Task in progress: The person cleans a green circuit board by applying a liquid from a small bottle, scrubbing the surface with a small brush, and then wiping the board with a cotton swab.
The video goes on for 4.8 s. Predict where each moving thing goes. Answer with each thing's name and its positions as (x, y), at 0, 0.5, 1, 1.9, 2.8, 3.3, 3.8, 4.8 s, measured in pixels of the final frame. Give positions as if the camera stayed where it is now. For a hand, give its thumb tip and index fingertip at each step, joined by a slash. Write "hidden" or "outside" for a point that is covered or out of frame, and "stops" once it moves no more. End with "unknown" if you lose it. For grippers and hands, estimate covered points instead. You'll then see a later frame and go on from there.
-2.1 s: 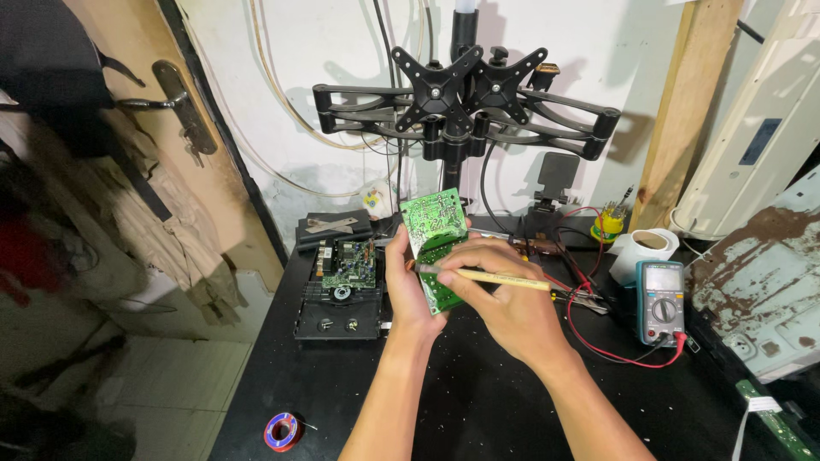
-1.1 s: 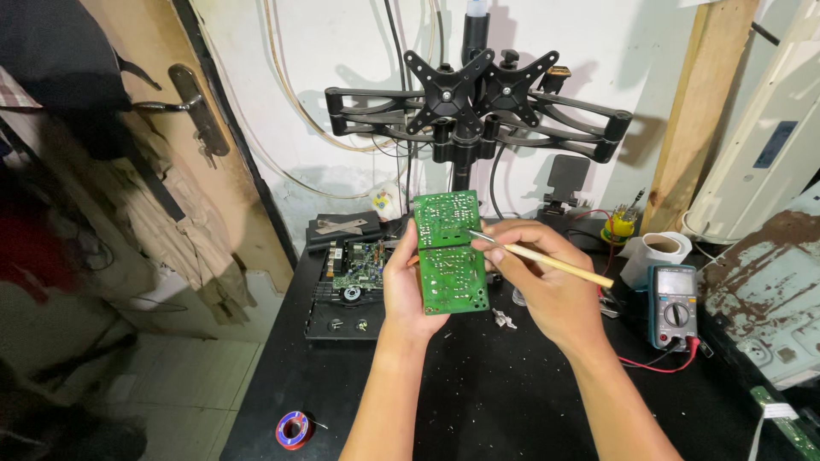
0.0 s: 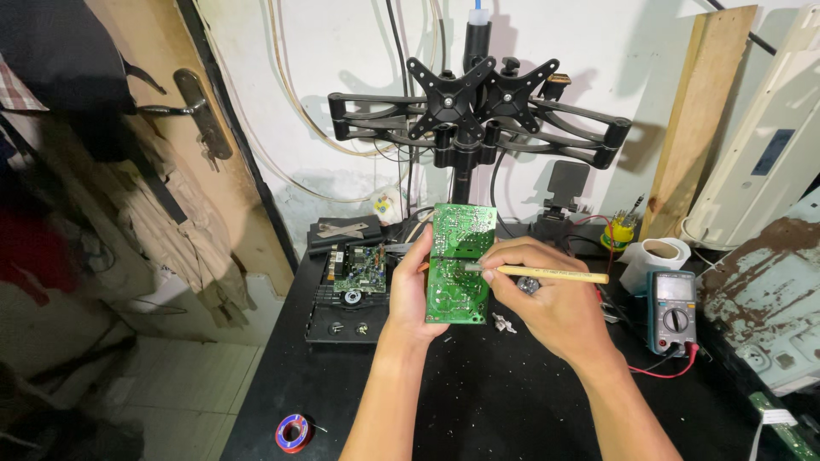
right hand: (489, 274)/(490, 264) (488, 268)/(489, 256) (483, 278)/(484, 268) (486, 267)/(489, 254) (492, 263)/(493, 252) (503, 265)/(505, 256) (490, 278)/(492, 268) (497, 277)/(496, 268)

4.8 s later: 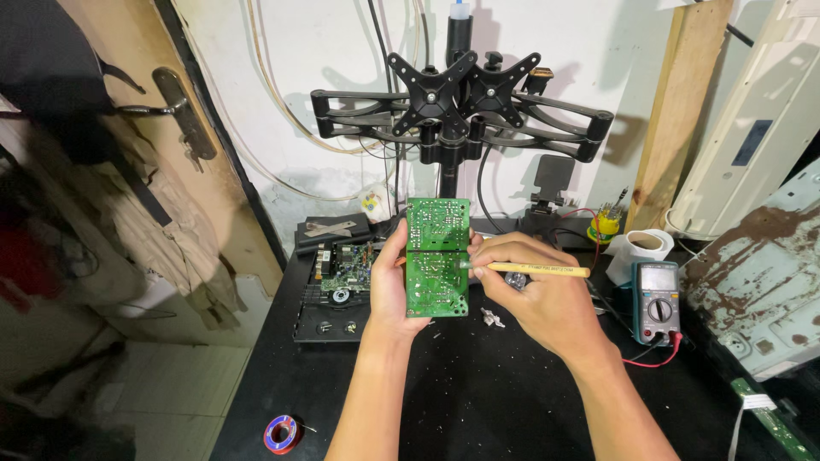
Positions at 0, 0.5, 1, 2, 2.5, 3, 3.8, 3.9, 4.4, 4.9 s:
green circuit board: (437, 257) (437, 255) (437, 257) (428, 254) (423, 251) stops
small wooden-handled brush: (523, 268) (522, 264) (533, 266) (524, 268) (513, 278) (516, 276) (515, 277) (511, 284) (505, 283) (502, 280)
left hand: (402, 219)/(457, 217) (401, 219)/(454, 215) (402, 219)/(455, 216) (391, 216)/(445, 209) (386, 218)/(439, 209) (383, 217)/(437, 207) (379, 219)/(431, 206) stops
right hand: (482, 272)/(480, 263) (478, 262)/(479, 250) (486, 270)/(485, 262) (480, 270)/(479, 262) (469, 284)/(471, 274) (470, 279)/(473, 273) (468, 279)/(470, 271) (466, 286)/(467, 277) stops

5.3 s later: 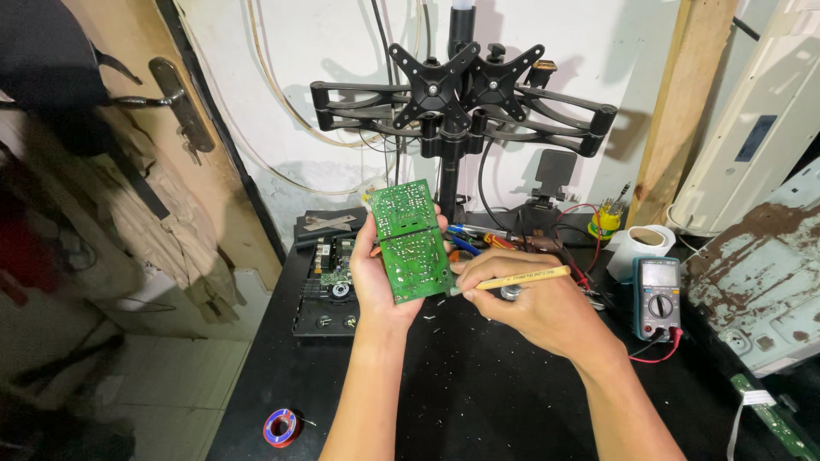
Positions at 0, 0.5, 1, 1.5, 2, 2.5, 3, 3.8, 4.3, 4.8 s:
green circuit board: (411, 241) (407, 240) (423, 245) (418, 242) (445, 258) (446, 250) (451, 248) (452, 247) (442, 244) (424, 239)
small wooden-handled brush: (509, 280) (505, 279) (562, 242) (522, 234) (598, 218) (552, 238) (535, 243) (519, 266) (520, 261) (490, 268)
left hand: (370, 214)/(417, 197) (365, 211)/(411, 194) (383, 213)/(435, 200) (376, 212)/(427, 198) (412, 214)/(470, 207) (399, 221)/(430, 198) (403, 218)/(431, 192) (406, 221)/(431, 196) (391, 215)/(428, 187) (367, 211)/(415, 179)
right hand: (467, 296)/(470, 289) (467, 293)/(468, 283) (518, 234)/(501, 238) (506, 257)/(521, 247) (596, 202)/(548, 210) (494, 238)/(500, 233) (485, 234)/(491, 228) (473, 240)/(484, 235) (477, 239)/(491, 234) (467, 255)/(473, 239)

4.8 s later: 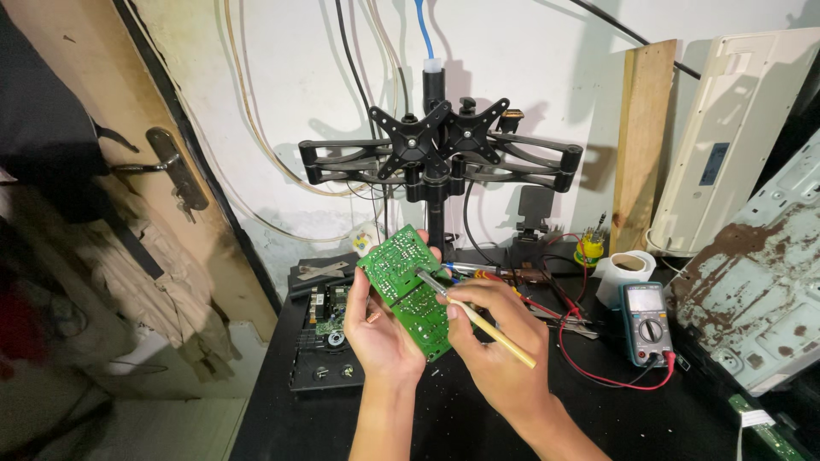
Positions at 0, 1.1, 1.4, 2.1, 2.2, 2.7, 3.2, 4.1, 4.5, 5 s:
green circuit board: (413, 292) (410, 292) (410, 292) (409, 292) (411, 292) (410, 293) (416, 293) (440, 301) stops
small wooden-handled brush: (475, 318) (466, 315) (468, 312) (479, 312) (482, 309) (477, 309) (455, 320) (459, 311) (458, 308) (464, 310)
left hand: (357, 269)/(400, 236) (360, 271)/(401, 239) (359, 271)/(398, 238) (359, 271)/(393, 240) (360, 270)/(398, 239) (359, 271)/(398, 240) (364, 268)/(400, 241) (395, 271)/(421, 247) (397, 273)/(424, 251) (398, 276)/(421, 254)
right hand: (453, 307)/(457, 291) (446, 308)/(446, 290) (447, 304)/(449, 287) (458, 301)/(459, 285) (460, 297)/(463, 284) (454, 300)/(457, 286) (434, 314)/(434, 298) (438, 307)/(436, 290) stops

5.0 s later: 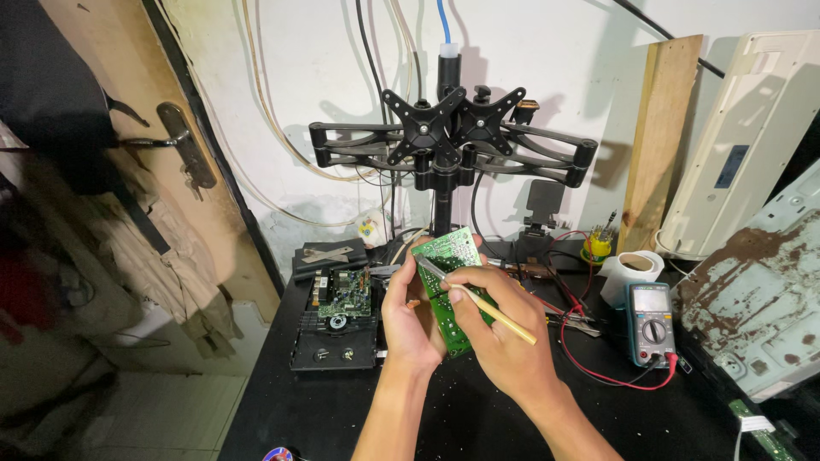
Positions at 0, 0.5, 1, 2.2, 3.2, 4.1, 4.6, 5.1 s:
small wooden-handled brush: (477, 300) (473, 298) (486, 297) (504, 290) (507, 289) (518, 291) (497, 301) (486, 303)
right hand: (455, 295)/(454, 278) (453, 294)/(452, 275) (462, 291)/(459, 278) (484, 272)/(482, 260) (483, 273)/(484, 262) (495, 271)/(491, 264) (471, 284)/(472, 274) (461, 291)/(462, 277)

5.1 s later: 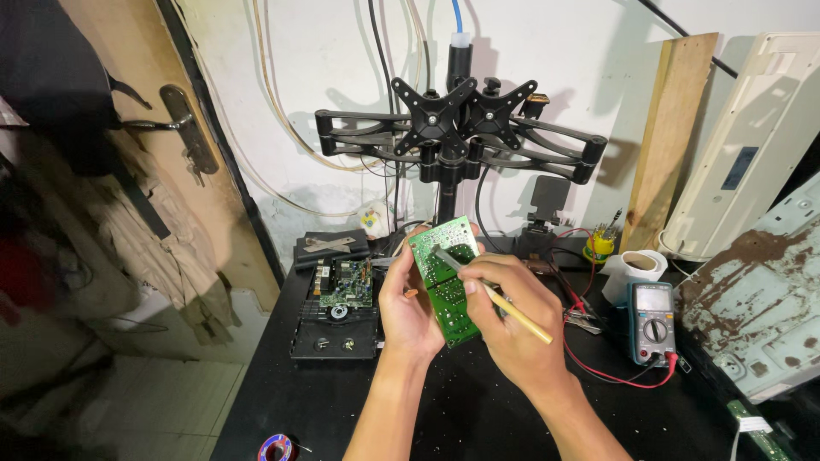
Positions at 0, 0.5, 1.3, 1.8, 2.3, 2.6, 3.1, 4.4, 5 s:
green circuit board: (452, 280) (452, 280) (443, 279) (434, 278) (424, 277) (414, 314) (406, 353) (402, 346) (386, 339)
small wooden-handled brush: (493, 296) (487, 302) (562, 258) (496, 290) (465, 354) (475, 364) (467, 364) stops
small white cotton wad: (492, 339) (492, 339) (492, 339) (492, 339) (492, 339) (492, 339) (494, 344) (381, 377) (359, 374)
left hand: (406, 247)/(430, 226) (403, 245)/(434, 227) (391, 243)/(425, 224) (381, 241)/(413, 219) (373, 240)/(424, 224) (375, 278)/(424, 268) (372, 323)/(413, 304) (364, 314)/(392, 291) (347, 311)/(374, 284)
right hand: (469, 283)/(470, 269) (462, 295)/(462, 279) (542, 246)/(542, 234) (486, 303)/(484, 261) (468, 374)/(462, 358) (469, 373)/(465, 364) (500, 352)/(494, 333) (412, 388)/(397, 372) (386, 380)/(375, 366)

